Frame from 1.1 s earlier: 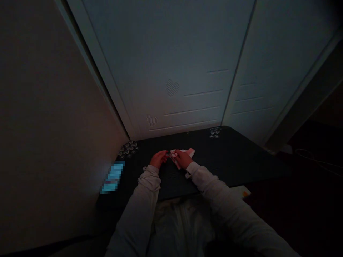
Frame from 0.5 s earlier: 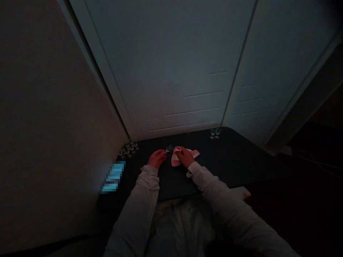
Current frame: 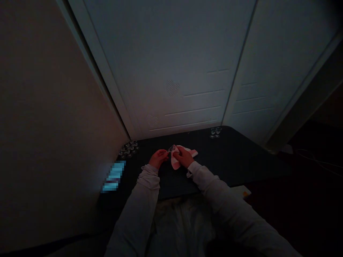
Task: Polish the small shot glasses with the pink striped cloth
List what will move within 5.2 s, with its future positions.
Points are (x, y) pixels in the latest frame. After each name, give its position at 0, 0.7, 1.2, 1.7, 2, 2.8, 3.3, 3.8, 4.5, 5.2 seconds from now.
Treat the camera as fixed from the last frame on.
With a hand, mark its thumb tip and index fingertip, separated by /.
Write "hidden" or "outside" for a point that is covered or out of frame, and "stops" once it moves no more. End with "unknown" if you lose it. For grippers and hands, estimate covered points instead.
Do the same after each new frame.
small clear shot glass: (171, 149) (171, 152) (172, 154) (172, 154) (171, 155) (171, 152) (171, 152) (170, 156) stops
left hand: (168, 154)/(166, 152) (170, 160)/(168, 154) (170, 161)/(169, 155) (170, 161)/(169, 156) (170, 158)/(169, 155) (167, 153)/(167, 154) (167, 153)/(166, 153) (169, 155)/(168, 154) (168, 155)/(168, 155) (171, 157)/(169, 155)
right hand: (175, 152)/(174, 149) (175, 154)/(174, 152) (176, 157)/(176, 156) (176, 157)/(176, 156) (176, 156)/(176, 154) (179, 155)/(175, 152) (180, 151)/(178, 147) (175, 150)/(175, 142) (173, 151)/(174, 154) (175, 148)/(175, 154)

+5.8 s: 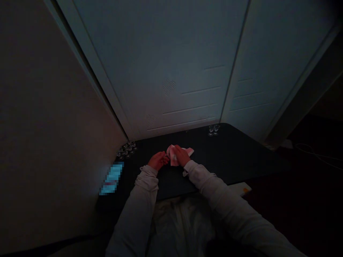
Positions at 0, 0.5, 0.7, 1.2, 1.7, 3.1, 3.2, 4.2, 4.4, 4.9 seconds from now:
right hand: (174, 148)/(172, 152) (170, 154)/(168, 151) stops

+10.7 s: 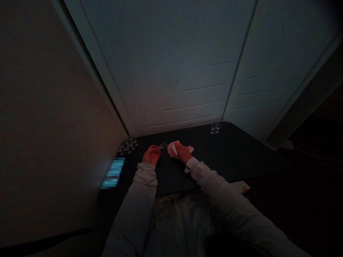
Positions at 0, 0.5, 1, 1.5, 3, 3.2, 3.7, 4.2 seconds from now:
small clear shot glass: (163, 146) (166, 150) stops
left hand: (156, 149)/(155, 147) (163, 151)/(162, 148) (162, 150)/(161, 147) (164, 151)/(163, 147) (163, 148)/(164, 149) (164, 149)/(164, 150) (163, 149)/(164, 148) (165, 150)/(161, 149)
right hand: (177, 143)/(172, 147) (180, 141)/(172, 147) (175, 145)/(169, 146) (170, 151)/(171, 150) (173, 146)/(171, 149) (172, 148)/(171, 149) (172, 150)/(172, 151) (172, 151)/(172, 150)

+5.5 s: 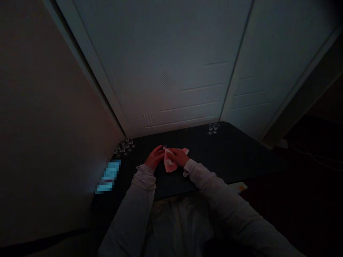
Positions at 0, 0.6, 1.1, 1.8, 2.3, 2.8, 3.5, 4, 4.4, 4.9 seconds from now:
pink striped cloth: (172, 160) (173, 147) (172, 155) (172, 153) (172, 156) (173, 158) (179, 152) (179, 149) (177, 150) (177, 152)
right hand: (168, 153)/(164, 150) (177, 141)/(173, 142) (170, 149)/(168, 151) (172, 147)/(170, 151) (169, 152)/(171, 153) (170, 149)/(168, 153) (169, 154)/(169, 152) (168, 149)/(169, 151) stops

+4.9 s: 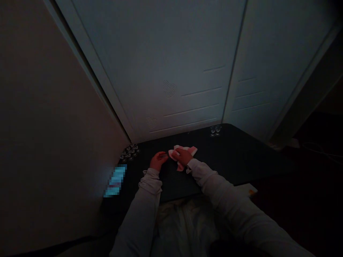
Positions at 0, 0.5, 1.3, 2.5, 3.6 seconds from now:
left hand: (168, 158)/(166, 153) (161, 153)/(158, 150) (163, 154)/(159, 154) (168, 159)/(165, 154) (169, 158)/(168, 156)

